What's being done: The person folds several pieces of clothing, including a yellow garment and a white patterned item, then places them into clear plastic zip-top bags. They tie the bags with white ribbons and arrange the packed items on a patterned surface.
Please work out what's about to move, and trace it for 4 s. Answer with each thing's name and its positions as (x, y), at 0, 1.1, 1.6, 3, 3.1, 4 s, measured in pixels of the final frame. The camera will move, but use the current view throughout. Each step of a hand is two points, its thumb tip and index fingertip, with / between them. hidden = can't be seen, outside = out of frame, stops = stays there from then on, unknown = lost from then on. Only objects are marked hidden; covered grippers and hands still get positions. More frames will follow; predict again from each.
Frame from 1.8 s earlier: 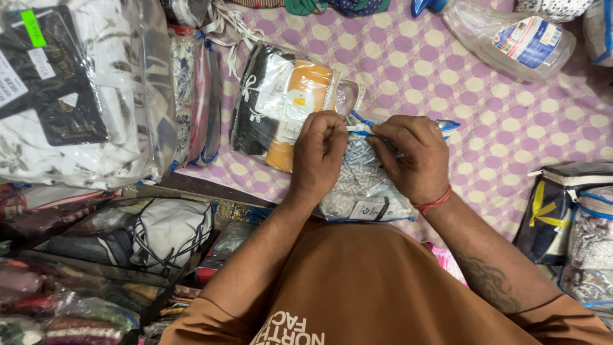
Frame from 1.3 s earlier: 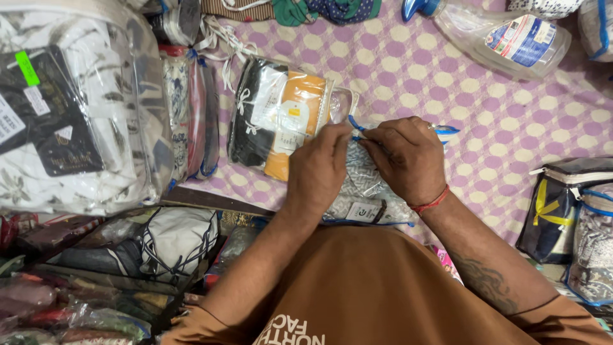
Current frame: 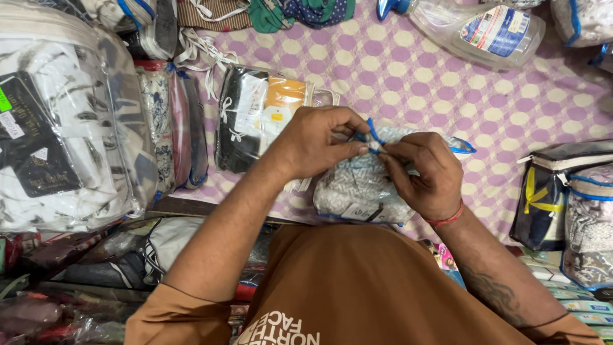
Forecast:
blue-trimmed clear bag of grey and white patterned clothes: (369, 180) (380, 158) (392, 161) (380, 141) (387, 149) (397, 148)
green and navy dotted rag: (302, 12) (295, 3) (483, 138) (473, 120) (451, 156) (466, 142)
left hand: (364, 150)/(363, 133) (366, 124)/(347, 102) (380, 156)/(365, 113) (387, 218)/(382, 200) (393, 192)/(377, 168) (373, 178)/(349, 180)
right hand: (384, 155)/(392, 145) (331, 26)/outside (562, 145)/(575, 135) (431, 167)/(438, 164) (439, 199)/(440, 183) (460, 161)/(469, 151)

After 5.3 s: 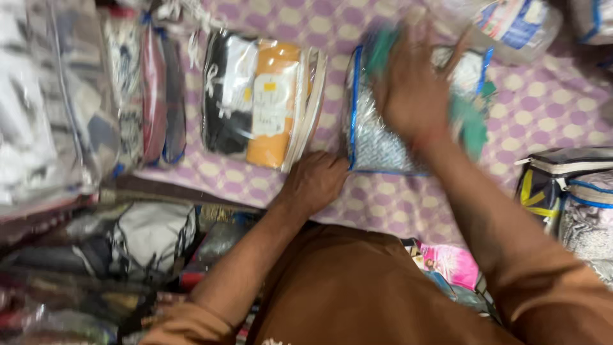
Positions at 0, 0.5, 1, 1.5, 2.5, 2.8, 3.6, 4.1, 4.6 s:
blue-trimmed clear bag of grey and white patterned clothes: (407, 115) (404, 117) (413, 110) (414, 108) (414, 100) (428, 89) (448, 92) (425, 111) (425, 132)
green and navy dotted rag: (450, 105) (452, 86) (458, 118) (440, 150) (436, 100) (438, 35) (591, 82) (422, 85) (429, 108)
left hand: (346, 167)/(341, 166) (355, 168)/(343, 167) (357, 171)/(343, 165) (355, 165)/(342, 161) (383, 112)/(363, 97) (385, 140)/(356, 127) (388, 144)/(344, 143) (378, 153)/(360, 182) (385, 160)/(365, 185)
right hand: (375, 75)/(395, 45) (373, 79)/(388, 55) (405, 117)/(428, 93) (383, 166)/(397, 148) (402, 140)/(432, 104) (434, 75)/(447, 46) (562, 96)/outside (435, 117)/(406, 85) (436, 140)/(411, 113)

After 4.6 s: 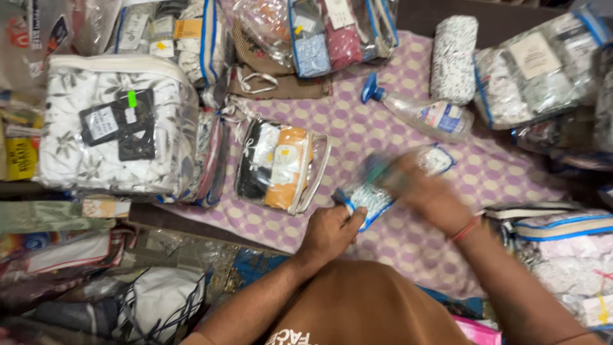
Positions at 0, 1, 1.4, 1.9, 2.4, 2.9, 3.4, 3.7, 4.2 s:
blue-trimmed clear bag of grey and white patterned clothes: (388, 187) (396, 187) (395, 191) (386, 178) (367, 185) (393, 200) (370, 158) (378, 170) (374, 163)
green and navy dotted rag: (388, 172) (429, 173) (424, 172) (424, 177) (406, 172) (446, 194) (407, 178) (388, 139) (344, 156)
left hand: (365, 207)/(354, 228) (402, 198)/(393, 170) (367, 218)/(375, 188) (369, 204)/(368, 158) (371, 206)/(365, 167) (367, 233)/(359, 190) (348, 222)/(351, 206) (339, 219)/(347, 206) (352, 213)/(351, 209)
right hand: (397, 193)/(377, 176) (435, 181)/(430, 164) (412, 191)/(410, 179) (441, 167)/(433, 158) (415, 186)/(413, 178) (442, 193)/(443, 185) (357, 199)/(349, 181) (335, 156)/(333, 133) (350, 161)/(367, 134)

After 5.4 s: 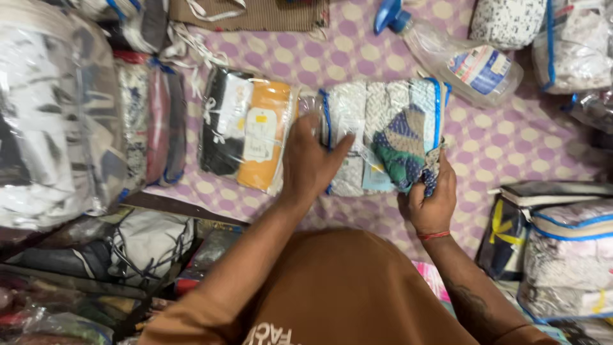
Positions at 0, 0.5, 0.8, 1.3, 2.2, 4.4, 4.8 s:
blue-trimmed clear bag of grey and white patterned clothes: (378, 134) (399, 151) (364, 162) (392, 177) (302, 185) outside outside
green and navy dotted rag: (404, 149) (348, 114) (419, 107) (471, 89) (466, 129) stops
left hand: (351, 133)/(316, 115) (339, 113)/(337, 114) (313, 142)/(315, 161) (334, 166)/(321, 183) (279, 155)/(267, 116) outside outside
right hand: (424, 177)/(444, 145) (355, 132)/(352, 99) (410, 128)/(417, 98) (477, 114)/(470, 98) (397, 113)/(375, 106) outside outside

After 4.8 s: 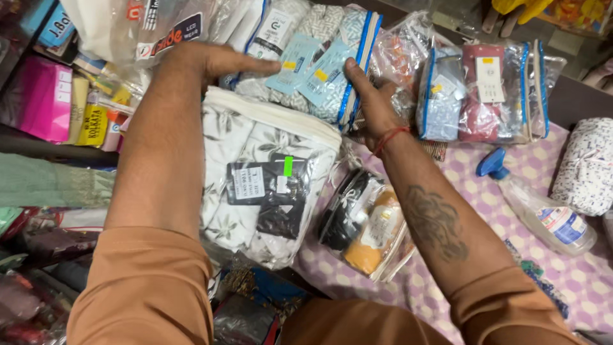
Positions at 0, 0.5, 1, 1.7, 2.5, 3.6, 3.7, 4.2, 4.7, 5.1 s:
blue-trimmed clear bag of grey and white patterned clothes: (308, 59) (301, 81) (287, 86) (265, 95) stops
white-trimmed clear bag with black garment: (366, 225) (366, 225) (366, 225) (383, 218) (380, 214) (383, 223) (387, 222) (384, 230) (383, 233) (384, 236)
folded yellow garment: (377, 233) (377, 233) (377, 233) (393, 219) (390, 216) (398, 224) (400, 224) (394, 233) (399, 237) (443, 234)
left hand: (276, 81)/(258, 84) (255, 105)/(232, 95) (381, 267)/(377, 191) (365, 230)/(345, 199) (362, 222)/(343, 193) (365, 213)/(343, 179) (376, 205)/(372, 173) (378, 207)/(359, 193) (375, 209)/(359, 183) (378, 210)/(359, 185)
right hand: (344, 80)/(350, 85) (322, 119)/(338, 102) (397, 157)/(392, 148) (398, 238)/(404, 226) (413, 225)/(407, 216) (396, 226)/(426, 218) (397, 224)/(424, 217) (409, 232)/(399, 219) (411, 233)/(402, 217) (454, 229)/(464, 221)

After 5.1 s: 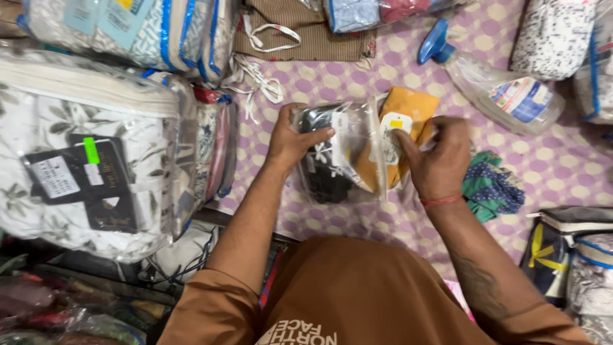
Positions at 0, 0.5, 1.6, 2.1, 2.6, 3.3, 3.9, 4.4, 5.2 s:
white-trimmed clear bag with black garment: (340, 153) (330, 146) (330, 144) (332, 148) (335, 155) (325, 138) (353, 115) (364, 127) (372, 61)
folded yellow garment: (397, 136) (393, 126) (377, 130) (368, 147) (348, 163) (340, 139) (360, 106) (377, 119) (393, 53)
blue-trimmed clear bag of blue and maroon clothes: (385, 12) (385, 12) (385, 12) (385, 12) (385, 12) (385, 12) outside outside outside
left hand: (325, 128)/(301, 105) (321, 120)/(300, 97) (333, 137)/(324, 97) (344, 140)/(326, 99) (365, 163)/(360, 111) (327, 138)/(278, 111) outside (342, 41)/(314, 2) (305, 90)/(301, 48)
right hand: (404, 128)/(416, 115) (339, 147)/(330, 143) (374, 126)/(418, 113) (376, 146)/(379, 123) (356, 136)/(361, 113) (340, 174)/(361, 132) (360, 147)/(397, 102) (386, 156)/(400, 127) (371, 103)/(397, 55)

